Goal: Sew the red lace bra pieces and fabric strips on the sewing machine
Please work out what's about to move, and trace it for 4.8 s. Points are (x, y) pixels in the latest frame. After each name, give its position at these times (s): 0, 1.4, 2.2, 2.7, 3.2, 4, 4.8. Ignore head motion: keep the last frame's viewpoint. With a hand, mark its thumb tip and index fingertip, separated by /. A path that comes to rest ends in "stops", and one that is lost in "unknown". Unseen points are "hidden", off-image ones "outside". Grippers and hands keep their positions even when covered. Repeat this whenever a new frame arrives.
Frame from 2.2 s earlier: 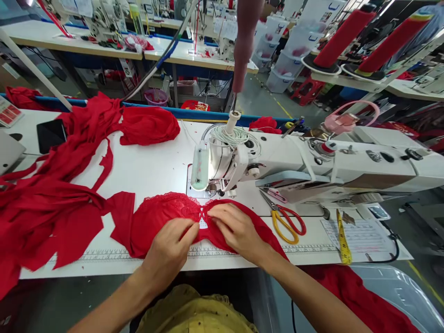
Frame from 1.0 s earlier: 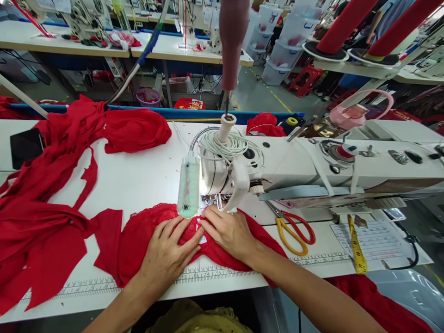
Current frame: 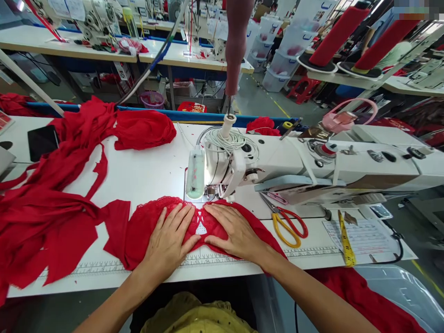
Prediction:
red lace bra: (201, 228) (201, 227) outside (187, 243) (189, 236) (206, 226) (201, 228)
left hand: (198, 233)/(195, 208) (197, 235)/(196, 207) outside (161, 207)/(160, 205) (175, 251)/(176, 223) (113, 222)/(146, 208) (191, 255)/(200, 242)

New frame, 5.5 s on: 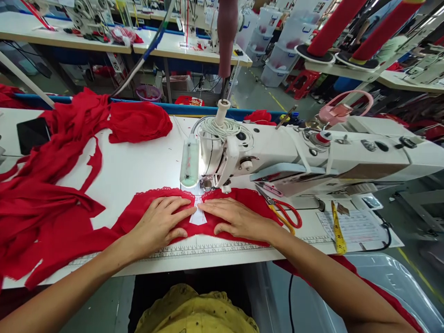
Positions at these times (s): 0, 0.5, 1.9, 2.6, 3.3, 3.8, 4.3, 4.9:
left hand: (187, 228)/(196, 209) (183, 240)/(195, 209) (177, 246)/(194, 209) (181, 249)/(194, 210) (183, 244)/(194, 210) (184, 246)/(194, 210) (178, 244)/(194, 209) (178, 244)/(194, 209)
right hand: (212, 232)/(195, 206) (219, 242)/(199, 202) stops

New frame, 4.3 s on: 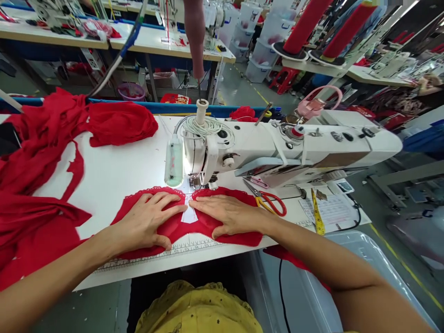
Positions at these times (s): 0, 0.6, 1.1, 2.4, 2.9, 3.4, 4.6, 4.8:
red lace bra: (189, 216) (189, 218) (188, 219) (186, 312) (202, 218) (198, 215) (192, 222) (191, 220)
right hand: (211, 237)/(189, 203) (211, 238)/(188, 204) (212, 238)/(187, 205) (247, 293)/(238, 284) (232, 195)/(224, 188) (208, 223)/(198, 206) (202, 234)/(192, 205) (203, 236)/(192, 204)

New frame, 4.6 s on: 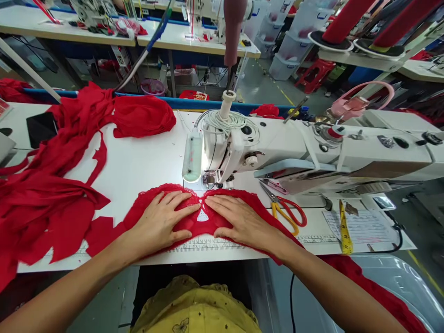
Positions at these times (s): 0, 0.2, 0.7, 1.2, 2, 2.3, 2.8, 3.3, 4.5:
red lace bra: (203, 218) (202, 217) (201, 216) (202, 217) (202, 217) (202, 217) (201, 216) (201, 216) (170, 241)
left hand: (190, 229)/(200, 205) (188, 228)/(197, 200) (185, 231)/(197, 199) (185, 240)/(196, 199) (183, 237)/(195, 199) (183, 240)/(196, 199) (183, 239)/(195, 199) (183, 238)/(195, 199) (170, 211)/(184, 208)
right hand: (212, 232)/(204, 201) (213, 234)/(204, 201) (216, 242)/(204, 201) (216, 244)/(204, 203) (215, 243)/(204, 201) (215, 243)/(204, 201) (215, 244)/(204, 201) (216, 243)/(204, 201) (200, 235)/(198, 218)

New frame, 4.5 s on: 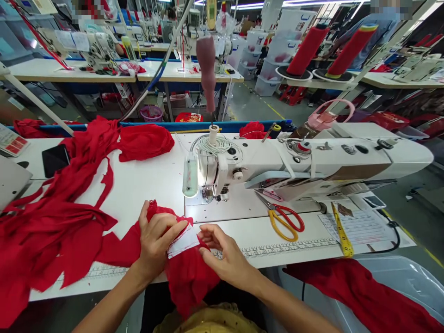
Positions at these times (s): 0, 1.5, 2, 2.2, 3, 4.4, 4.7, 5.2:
red lace bra: (177, 254) (123, 208) (158, 213) (157, 209) (163, 214) (166, 208) stops
left hand: (175, 225)/(188, 222) (135, 228)/(154, 226) (195, 245)/(194, 216) (192, 225)/(193, 206) (199, 236)/(200, 216) (206, 218)/(205, 207) stops
right hand: (204, 247)/(201, 231) (159, 201)/(157, 209) (211, 214)/(198, 213) (216, 209)/(204, 210) (213, 201)/(202, 200) (219, 216)/(206, 210) stops

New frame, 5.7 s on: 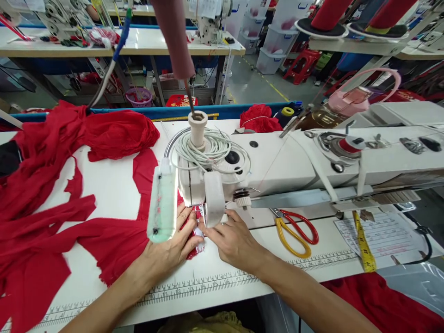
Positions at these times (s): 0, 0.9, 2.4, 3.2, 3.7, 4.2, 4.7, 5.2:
red lace bra: (142, 228) (141, 226) (135, 213) (124, 230) (125, 250) outside (202, 254) (204, 249)
left hand: (199, 236)/(197, 215) (194, 230)/(194, 213) (190, 217)/(193, 210) (177, 232)/(171, 224) (166, 274)/(159, 273) outside outside/(134, 318) (182, 261)/(180, 230)
right hand: (217, 230)/(199, 225) (216, 228)/(197, 221) (218, 228)/(205, 226) (213, 222)/(199, 218) (180, 254)/(174, 261) outside (265, 292)/(247, 279) (224, 276)/(214, 236)

